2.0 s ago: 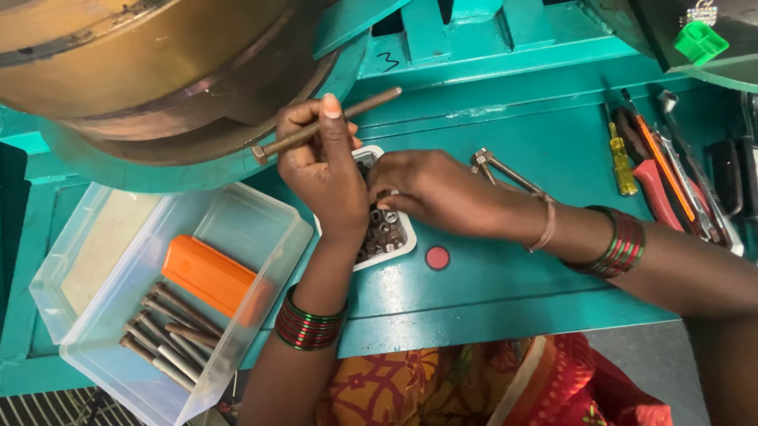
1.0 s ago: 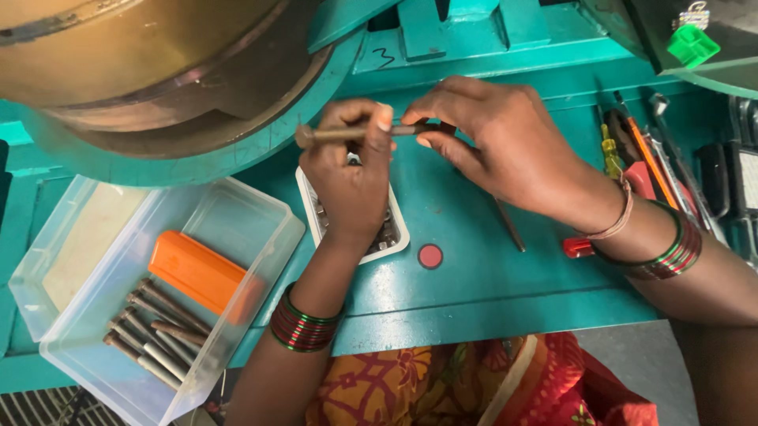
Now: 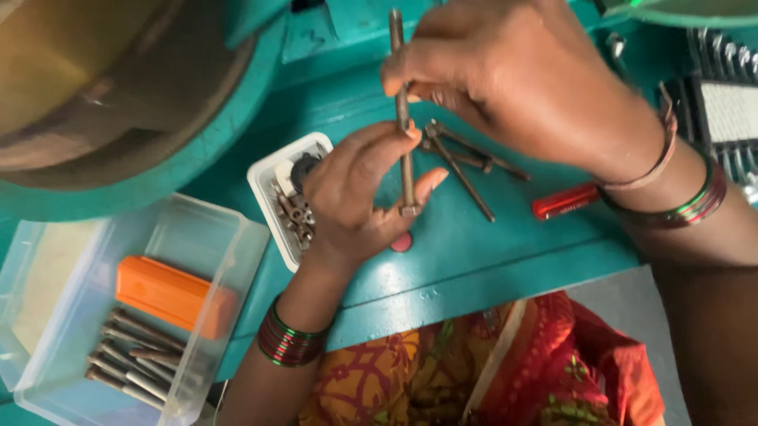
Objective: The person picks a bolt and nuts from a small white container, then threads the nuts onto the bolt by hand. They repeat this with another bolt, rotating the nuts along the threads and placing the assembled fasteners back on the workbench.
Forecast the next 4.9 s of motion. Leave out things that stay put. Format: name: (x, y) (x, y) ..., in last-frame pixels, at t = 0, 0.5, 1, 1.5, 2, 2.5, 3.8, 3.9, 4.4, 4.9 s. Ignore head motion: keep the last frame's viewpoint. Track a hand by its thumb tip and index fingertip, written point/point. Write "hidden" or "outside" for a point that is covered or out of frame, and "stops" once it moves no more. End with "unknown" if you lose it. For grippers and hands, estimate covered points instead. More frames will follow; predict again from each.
long rusty hex bolt: (403, 112) (393, 112) (385, 118) (352, 201) (55, 397) (125, 364) hidden hidden hidden hidden
long threaded hex bolt: (459, 174) (459, 174) (459, 174) (459, 174) (459, 174) (459, 174) (459, 174) (459, 174) (459, 174) (452, 196)
small steel nut: hidden hidden (395, 154) (428, 218) (458, 277) (486, 330) stops
left hand: (445, 175)/(409, 136) (422, 160)/(414, 135) (418, 163)/(396, 159) (373, 234)/(326, 227) outside/(27, 391) (95, 378)/(111, 354) (103, 376)/(86, 368) (124, 378)/(117, 361) (442, 235)/(433, 212) (420, 172)/(428, 151)
right hand: (404, 100)/(401, 81) (400, 132)/(393, 108) (420, 141)/(436, 136) (411, 231)/(396, 204) (413, 205)/(380, 194) (456, 125)/(444, 109) (493, 99)/(476, 84) (497, 99)/(476, 88) (472, 182)/(440, 152) (510, 190)/(484, 143)

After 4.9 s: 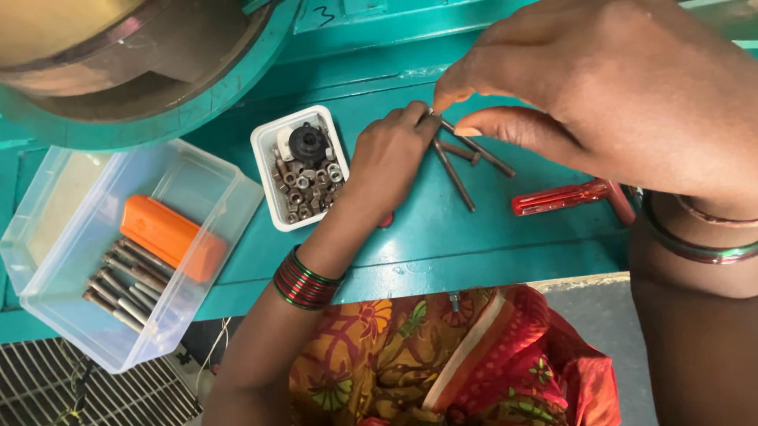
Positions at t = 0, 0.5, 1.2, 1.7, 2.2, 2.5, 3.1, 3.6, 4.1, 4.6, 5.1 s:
long threaded hex bolt: (451, 169) (447, 155) (401, 102) (405, 105) (406, 112) (408, 119) (404, 113) (407, 123) (411, 107) (403, 117) (409, 109)
hex nut: hidden (419, 147) (345, 93) (350, 94) (361, 90) (360, 92) (359, 96) (360, 94) (361, 91) (352, 106) (355, 98)
left hand: (423, 141)/(434, 122) (430, 160)/(424, 141) (358, 93)/(355, 81) (360, 107)/(365, 80) (355, 100)/(372, 69) (360, 100)/(357, 66) (354, 107)/(342, 62) (353, 106)/(350, 62) (363, 105)/(361, 85) (359, 105)/(360, 73) (361, 108)/(352, 59)
right hand: (476, 138)/(459, 92) (476, 126)/(458, 91) (443, 128)/(449, 101) (465, 118)/(451, 121) (450, 145)/(431, 141) (448, 146)/(435, 137) (445, 140)/(434, 145) (450, 137)/(445, 151) (458, 126)/(452, 146) (449, 136)/(441, 145) (455, 128)/(441, 141)

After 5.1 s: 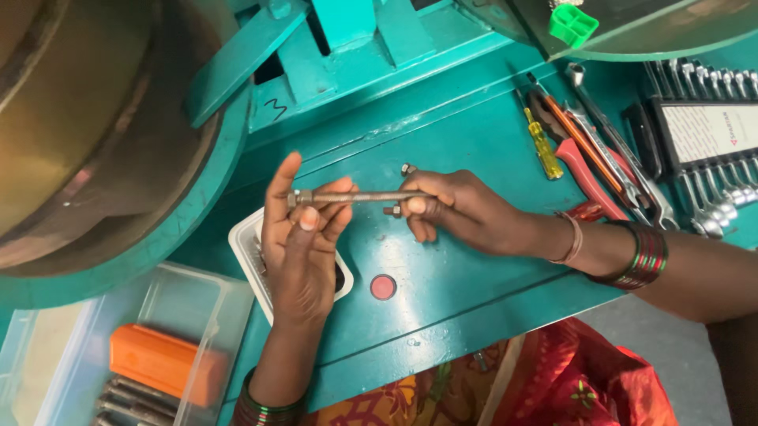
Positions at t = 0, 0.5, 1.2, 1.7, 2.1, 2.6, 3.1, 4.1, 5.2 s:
left hand: (313, 210)/(294, 159) (303, 216)/(293, 161) (309, 210)/(302, 165) (312, 210)/(304, 165) (314, 209)/(299, 164) (298, 210)/(300, 166) (292, 209)/(298, 165) (300, 204)/(302, 164) (310, 206)/(295, 159)

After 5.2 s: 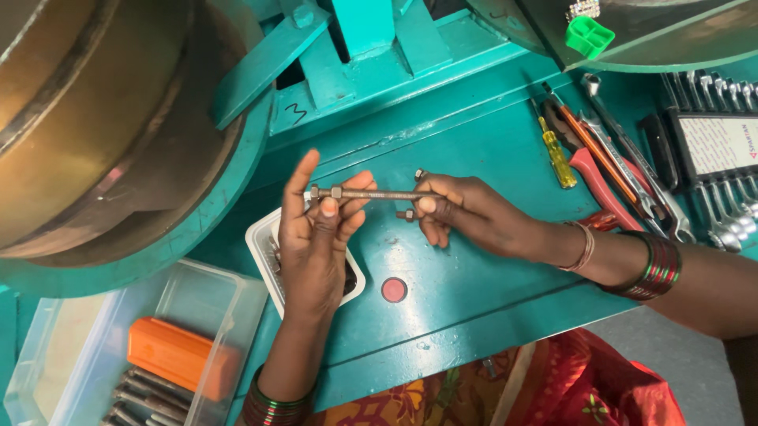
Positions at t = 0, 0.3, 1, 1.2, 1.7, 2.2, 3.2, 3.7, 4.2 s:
long threaded hex bolt: (373, 194) (368, 212) (378, 191) (376, 194) (378, 191) (374, 198) (374, 197) (374, 200) (379, 200)
hex nut: (336, 193) (330, 214) (341, 190) (337, 194) (337, 190) (335, 197) (337, 198) (338, 202) (344, 200)
left hand: (327, 201)/(313, 157) (327, 202)/(323, 160) (336, 205)/(332, 177) (333, 208)/(319, 167) (315, 213)/(319, 193) (317, 216)/(311, 179) (339, 217)/(309, 168) (336, 213)/(307, 167) (338, 210)/(328, 189)
right hand: (423, 202)/(414, 221) (422, 210)/(421, 234) (427, 200)/(425, 222) (430, 202)/(423, 220) (429, 200)/(430, 218) (427, 207)/(420, 221) (427, 204)/(422, 221) (427, 207)/(420, 220) (428, 209)/(416, 221)

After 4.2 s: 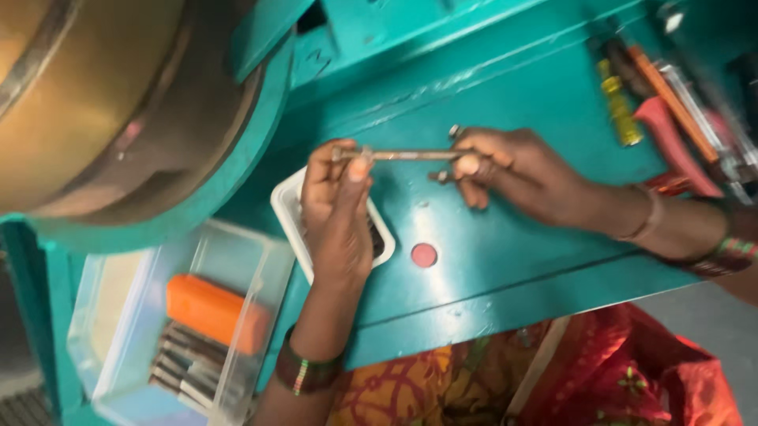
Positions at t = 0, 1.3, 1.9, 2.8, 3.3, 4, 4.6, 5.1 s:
long threaded hex bolt: (405, 155) (397, 178) (394, 162) (387, 161) stops
hex nut: (366, 155) (365, 177) (356, 160) (347, 160) (352, 162) stops
left hand: (359, 165)/(349, 143) (357, 189)/(360, 141) (353, 167)/(359, 152) (343, 166)/(348, 150) (347, 168)/(351, 150) stops
right hand: (460, 165)/(445, 178) (467, 173)/(455, 210) (454, 151)/(443, 166) (452, 171)/(441, 158) (451, 153)/(437, 177) (453, 152)/(437, 175) (457, 169)/(441, 146) (452, 162)/(439, 179)

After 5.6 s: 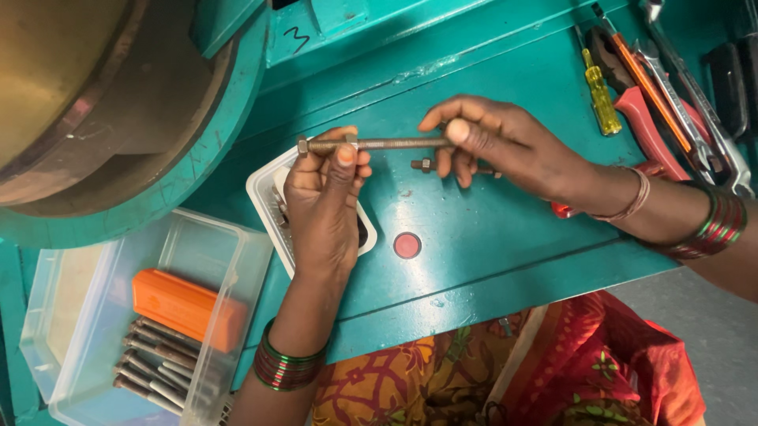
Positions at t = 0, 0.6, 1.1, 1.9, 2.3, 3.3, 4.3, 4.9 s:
long threaded hex bolt: (381, 144) (380, 145) (380, 146) (380, 148) (386, 151) (379, 165) (387, 156) (395, 147)
hex nut: (351, 142) (353, 143) (355, 143) (359, 144) (363, 148) (368, 163) (379, 156) (393, 147)
left hand: (347, 150)/(351, 133) (347, 149)/(352, 131) (349, 150)/(354, 132) (354, 150)/(360, 133) (357, 154)/(363, 136) (366, 159)/(371, 136) (366, 173)/(364, 149) (341, 153)/(323, 129)
right hand: (460, 130)/(431, 137) (455, 127)/(429, 158) (444, 159)/(432, 151) (446, 140)/(427, 167) (448, 136)/(433, 160) (443, 164)/(428, 195) (447, 159)/(428, 180) (458, 149)/(433, 169)

